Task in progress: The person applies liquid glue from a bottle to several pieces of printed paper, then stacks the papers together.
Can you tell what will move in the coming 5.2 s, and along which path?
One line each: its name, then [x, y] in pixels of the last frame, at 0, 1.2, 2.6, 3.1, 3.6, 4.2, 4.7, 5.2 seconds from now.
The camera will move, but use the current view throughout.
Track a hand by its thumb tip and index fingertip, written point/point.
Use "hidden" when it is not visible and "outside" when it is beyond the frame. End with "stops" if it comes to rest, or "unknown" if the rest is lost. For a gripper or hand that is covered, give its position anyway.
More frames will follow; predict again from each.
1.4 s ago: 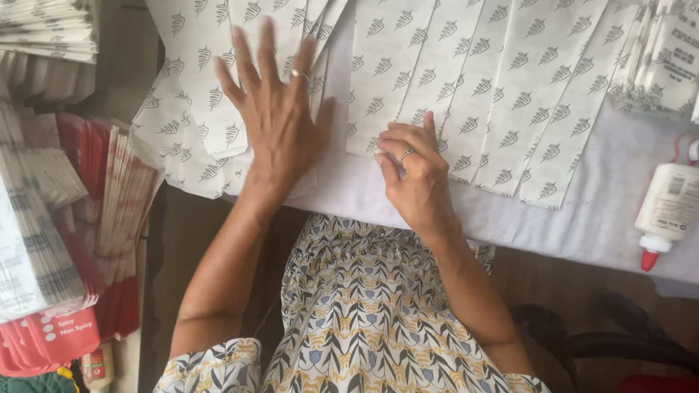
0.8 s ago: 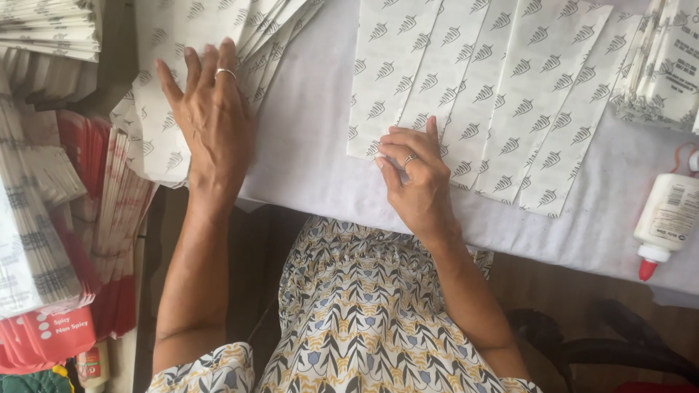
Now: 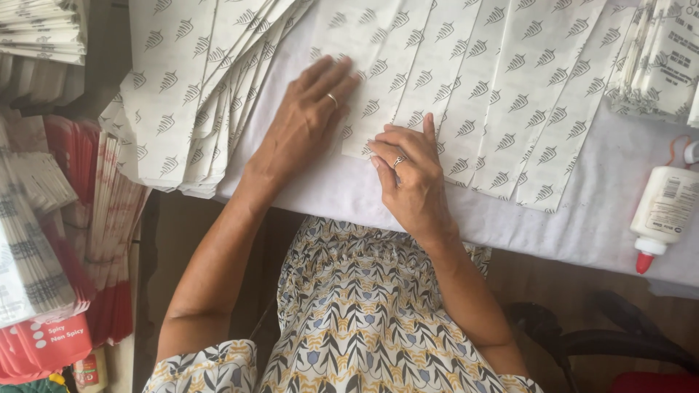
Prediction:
white glue bottle with red nozzle: [664, 211] [664, 211] [664, 211] [664, 211] [668, 209] [641, 231] [622, 227] [649, 237]
left hand: [345, 105]/[357, 77] [316, 153]/[315, 143] [215, 106]/[179, 89] [235, 93]/[206, 76] [528, 189]/[535, 177] [528, 208]/[534, 188] [528, 216]/[534, 187] [532, 204]/[535, 185]
right hand: [378, 152]/[368, 145] [325, 157]/[332, 151] [332, 150]/[331, 146] [361, 168]/[361, 158] [650, 220]/outside [626, 235]/[663, 230] [606, 228]/[640, 228] [635, 236]/[667, 238]

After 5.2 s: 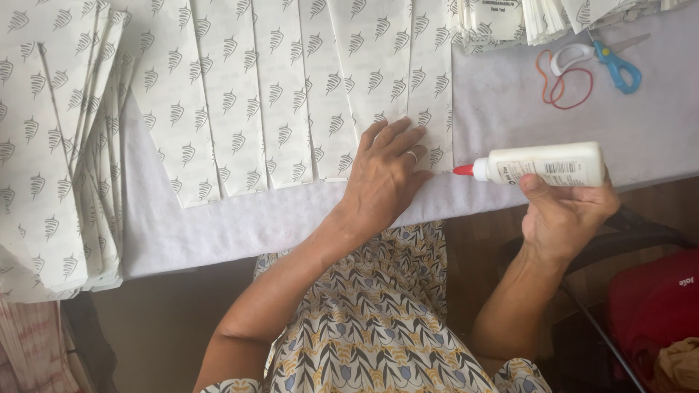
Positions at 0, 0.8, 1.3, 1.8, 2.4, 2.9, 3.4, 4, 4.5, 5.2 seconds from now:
white glue bottle with red nozzle: [537, 166] [545, 163] [466, 163] [475, 163] [470, 166] [451, 159] [380, 156] [383, 158] [434, 158] [332, 163]
left hand: [426, 172]/[419, 155] [401, 147]/[404, 139] [380, 185]/[381, 162] [382, 183]/[384, 159] [376, 165]/[385, 155] [333, 163]/[330, 168] [335, 194]/[332, 164] [327, 170]/[334, 162] [290, 160]/[293, 149] [286, 196]/[275, 167]
right hand: [523, 171]/[552, 162] [536, 171]/[563, 160] [456, 175]/[480, 159] [463, 178]/[492, 152] [460, 178]/[493, 152] [441, 170]/[464, 152] [367, 172]/[388, 140] [370, 174]/[390, 142] [426, 170]/[448, 148] [322, 181]/[333, 145]

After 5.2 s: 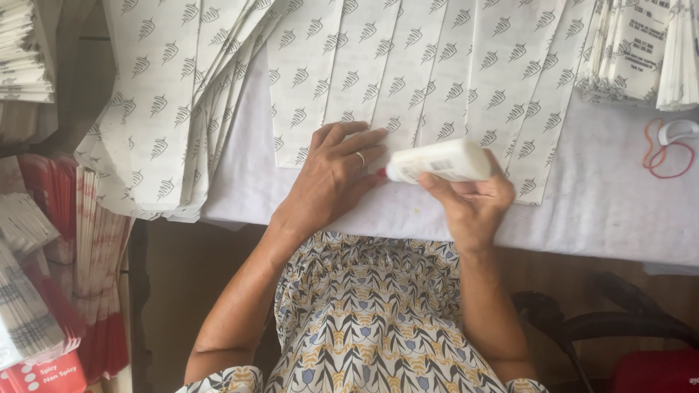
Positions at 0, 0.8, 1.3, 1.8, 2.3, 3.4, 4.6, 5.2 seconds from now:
white glue bottle with red nozzle: [438, 163] [472, 167] [414, 151] [397, 149] [381, 147] [320, 143] [621, 189] [659, 190]
left hand: [382, 182]/[385, 152] [371, 155]/[384, 150] [333, 170]/[333, 153] [334, 173]/[332, 151] [325, 155]/[333, 150] [286, 180]/[287, 147] [300, 143]/[319, 133] [529, 206]/[546, 201]
right hand: [422, 178]/[449, 147] [459, 177]/[491, 151] [399, 165]/[425, 132] [382, 166]/[405, 135] [366, 164]/[387, 133] [309, 163]/[323, 135] [634, 192]/[648, 171] [550, 207]/[556, 197]

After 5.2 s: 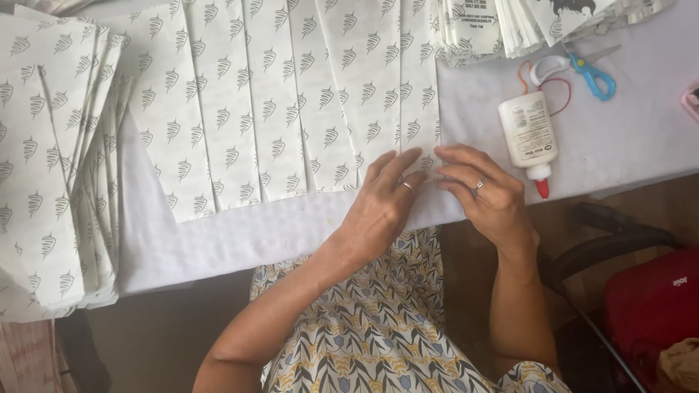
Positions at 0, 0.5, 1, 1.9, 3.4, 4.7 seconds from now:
left hand: [413, 186]/[426, 176] [397, 184]/[407, 179] [398, 177]/[396, 178] [415, 171]/[402, 158] [355, 190]/[359, 183] [346, 179]/[348, 163]
right hand: [432, 180]/[430, 170] [430, 175]/[429, 172] [429, 166]/[431, 169] [426, 157]/[433, 153] [379, 182]/[378, 172] [379, 166]/[383, 158]

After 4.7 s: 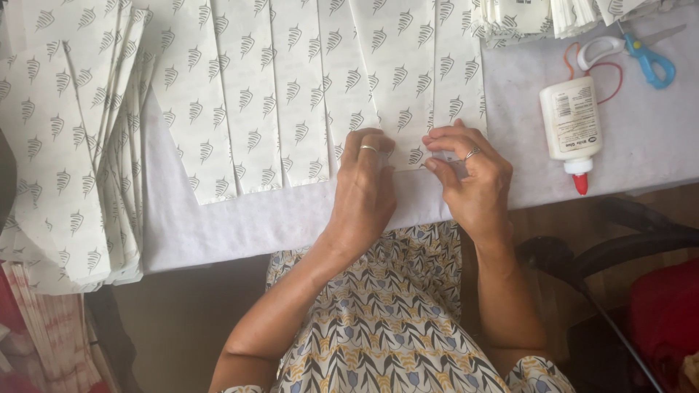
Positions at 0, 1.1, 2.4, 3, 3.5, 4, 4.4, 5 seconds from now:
left hand: [383, 165]/[388, 148] [334, 185]/[338, 170] [345, 182]/[345, 182] [343, 173]/[338, 174] [358, 168]/[341, 155] [333, 172]/[334, 160] [285, 190]/[284, 182] [287, 186]/[284, 185]
right hand: [421, 154]/[427, 146] [367, 179]/[361, 169] [375, 178]/[375, 176] [370, 166]/[379, 169] [369, 164]/[374, 160] [370, 163]/[371, 160] [313, 189]/[310, 178] [320, 181]/[320, 180]

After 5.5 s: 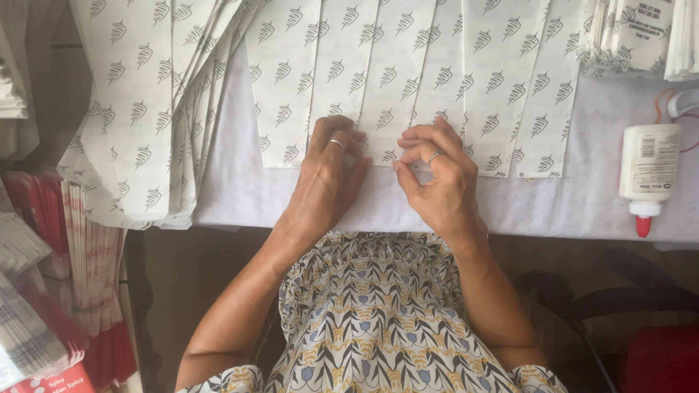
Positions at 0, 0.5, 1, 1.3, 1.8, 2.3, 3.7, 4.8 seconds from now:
left hand: [363, 160]/[358, 156] [362, 155]/[359, 141] [331, 169]/[331, 150] [314, 167]/[315, 154] [318, 160]/[316, 161] [315, 156]/[309, 150] [262, 168]/[260, 166] [261, 154]/[239, 143]
right hand: [393, 158]/[403, 160] [391, 159]/[396, 149] [377, 159]/[372, 148] [344, 166]/[345, 157] [344, 160]/[349, 162] [344, 153]/[346, 150] [294, 169]/[295, 164] [293, 159]/[297, 149]

